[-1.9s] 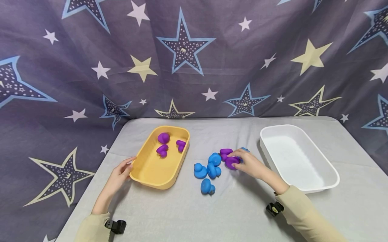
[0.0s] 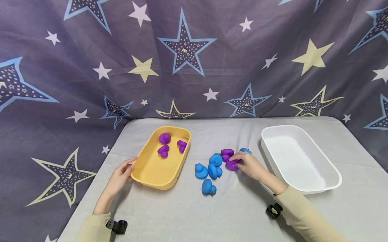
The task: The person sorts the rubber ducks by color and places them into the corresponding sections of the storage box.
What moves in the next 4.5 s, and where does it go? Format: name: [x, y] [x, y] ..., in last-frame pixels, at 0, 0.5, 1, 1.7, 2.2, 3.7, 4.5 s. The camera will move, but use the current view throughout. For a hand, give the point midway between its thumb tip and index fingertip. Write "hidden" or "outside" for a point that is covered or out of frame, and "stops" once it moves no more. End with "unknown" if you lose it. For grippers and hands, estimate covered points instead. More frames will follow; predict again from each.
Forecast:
purple rubber duck: [233, 164] [229, 161] [221, 160] [204, 156] [191, 157] [174, 156] [172, 154]
right hand: [229, 162] [226, 159] [218, 157] [200, 154] [188, 154] [170, 152] [172, 154]

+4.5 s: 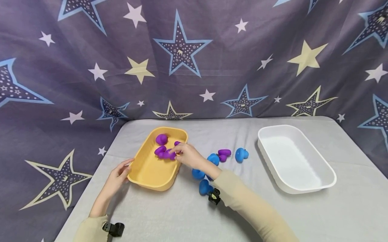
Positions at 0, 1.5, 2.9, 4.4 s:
right hand: [169, 154] [205, 152] [218, 150] [218, 151]

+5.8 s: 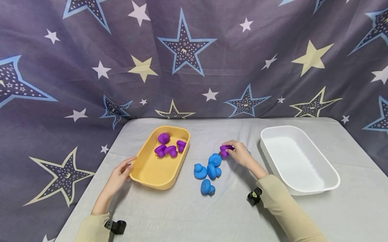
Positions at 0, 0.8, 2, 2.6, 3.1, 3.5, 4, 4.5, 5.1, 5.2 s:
purple rubber duck: [226, 151] [219, 148] [201, 148] [190, 150] [178, 153] [174, 156] [170, 159] [170, 160] [173, 162] [173, 162]
right hand: [220, 147] [214, 145] [195, 145] [184, 146] [174, 149] [168, 152] [165, 156] [165, 156] [177, 156] [180, 155]

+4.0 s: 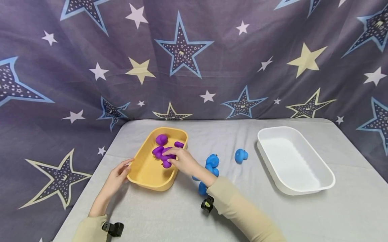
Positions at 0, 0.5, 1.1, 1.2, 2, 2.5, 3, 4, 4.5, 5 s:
left hand: [129, 163] [129, 163] [129, 162] [129, 162] [137, 151] [158, 151] [184, 159] [205, 178] [204, 183] [205, 185]
right hand: [162, 157] [163, 157] [175, 157] [178, 156] [204, 150] [223, 148] [250, 148] [300, 148] [314, 151] [319, 156]

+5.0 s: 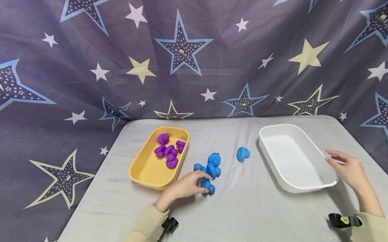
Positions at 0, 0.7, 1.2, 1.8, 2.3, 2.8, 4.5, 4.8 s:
blue rubber duck: [207, 186] [207, 186] [208, 187] [213, 181] [223, 177] [236, 170] [270, 146] [273, 145]
left hand: [206, 184] [206, 185] [207, 186] [213, 181] [222, 176] [235, 170] [267, 146] [271, 144]

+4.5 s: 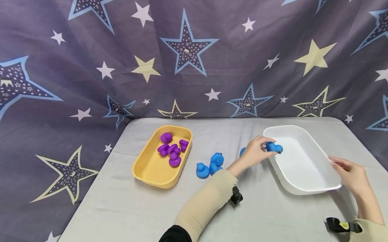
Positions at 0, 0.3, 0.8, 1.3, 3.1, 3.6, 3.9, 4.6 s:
blue rubber duck: [274, 147] [278, 146] [280, 146] [289, 157] stops
left hand: [271, 147] [275, 145] [276, 146] [270, 145] [246, 149] stops

